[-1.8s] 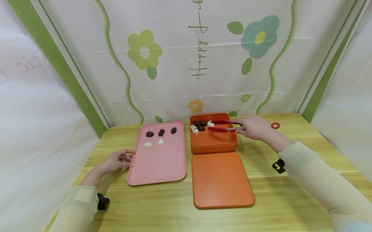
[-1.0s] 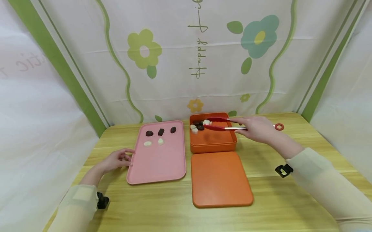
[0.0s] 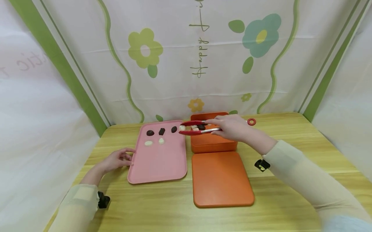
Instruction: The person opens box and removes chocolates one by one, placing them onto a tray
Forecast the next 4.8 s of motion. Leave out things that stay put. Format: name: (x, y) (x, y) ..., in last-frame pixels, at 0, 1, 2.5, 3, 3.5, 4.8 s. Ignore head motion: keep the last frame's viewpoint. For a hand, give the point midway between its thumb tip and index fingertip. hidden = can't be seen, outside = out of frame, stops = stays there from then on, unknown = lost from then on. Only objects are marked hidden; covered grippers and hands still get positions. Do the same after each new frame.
red kitchen tongs: (210, 128) (197, 134) (201, 127) (219, 123) (228, 129) (219, 131)
white teardrop chocolate: (182, 128) (173, 137) stops
right hand: (208, 130) (194, 135) (200, 128) (219, 124) (228, 129) (216, 132)

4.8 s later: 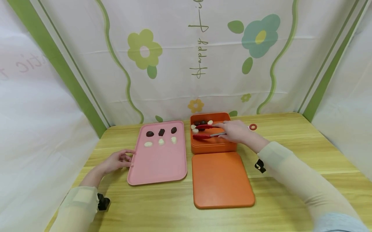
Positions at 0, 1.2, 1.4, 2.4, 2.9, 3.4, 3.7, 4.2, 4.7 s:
red kitchen tongs: (219, 131) (227, 130) (229, 130) (224, 133) (211, 135) (197, 137) (189, 140) (174, 145) (168, 148)
white heart-shaped chocolate: (196, 131) (199, 126) (201, 126) (192, 128) (181, 132) (168, 138) (162, 142) (150, 149) (145, 153)
right hand: (216, 132) (225, 131) (229, 132) (224, 135) (211, 136) (196, 139) (188, 141) (174, 147) (166, 151)

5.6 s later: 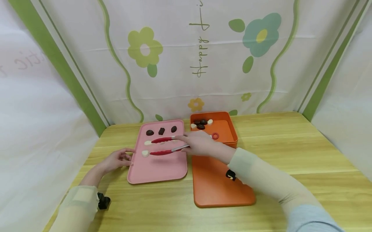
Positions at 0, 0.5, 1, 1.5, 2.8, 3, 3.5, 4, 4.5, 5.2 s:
red kitchen tongs: (178, 144) (198, 143) (216, 140) (229, 131) (222, 126) (222, 126) (222, 127) (222, 128) (223, 128) (224, 125)
right hand: (177, 146) (197, 144) (215, 141) (228, 132) (223, 127) (222, 127) (221, 129) (220, 129) (221, 129) (225, 127)

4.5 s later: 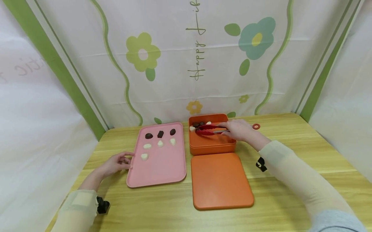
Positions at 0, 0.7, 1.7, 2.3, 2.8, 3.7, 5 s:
red kitchen tongs: (221, 130) (221, 127) (205, 134) (192, 140) (184, 145) (181, 149) (222, 138)
dark oval chocolate: (199, 130) (197, 125) (178, 135) (167, 144) (162, 150) (160, 155) (160, 155)
right hand: (219, 130) (222, 128) (206, 136) (192, 142) (184, 148) (181, 151) (222, 140)

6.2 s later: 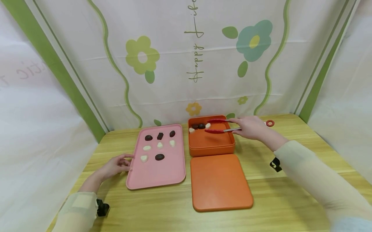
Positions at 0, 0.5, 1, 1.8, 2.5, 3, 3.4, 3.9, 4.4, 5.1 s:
red kitchen tongs: (231, 126) (228, 125) (228, 125) (228, 127) (227, 127) (227, 127) (230, 128) (234, 131) (234, 138) (222, 147)
white oval chocolate: (208, 126) (208, 126) (208, 126) (206, 128) (206, 128) (206, 128) (205, 125) (206, 127) (204, 132) (190, 143)
right hand: (231, 128) (228, 126) (228, 126) (228, 129) (227, 129) (228, 129) (229, 128) (235, 133) (236, 140) (221, 149)

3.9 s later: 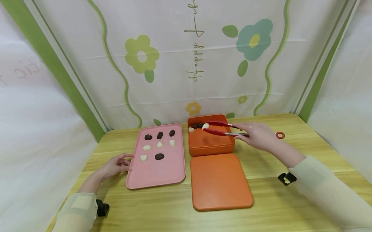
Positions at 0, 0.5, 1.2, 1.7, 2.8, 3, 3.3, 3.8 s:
red kitchen tongs: (234, 131) (234, 138) (222, 146) (208, 148) (194, 150) stops
white oval chocolate: (206, 126) (204, 132) (190, 143) (179, 149) (172, 154) stops
right hand: (235, 133) (236, 140) (221, 149) (208, 150) (195, 153) stops

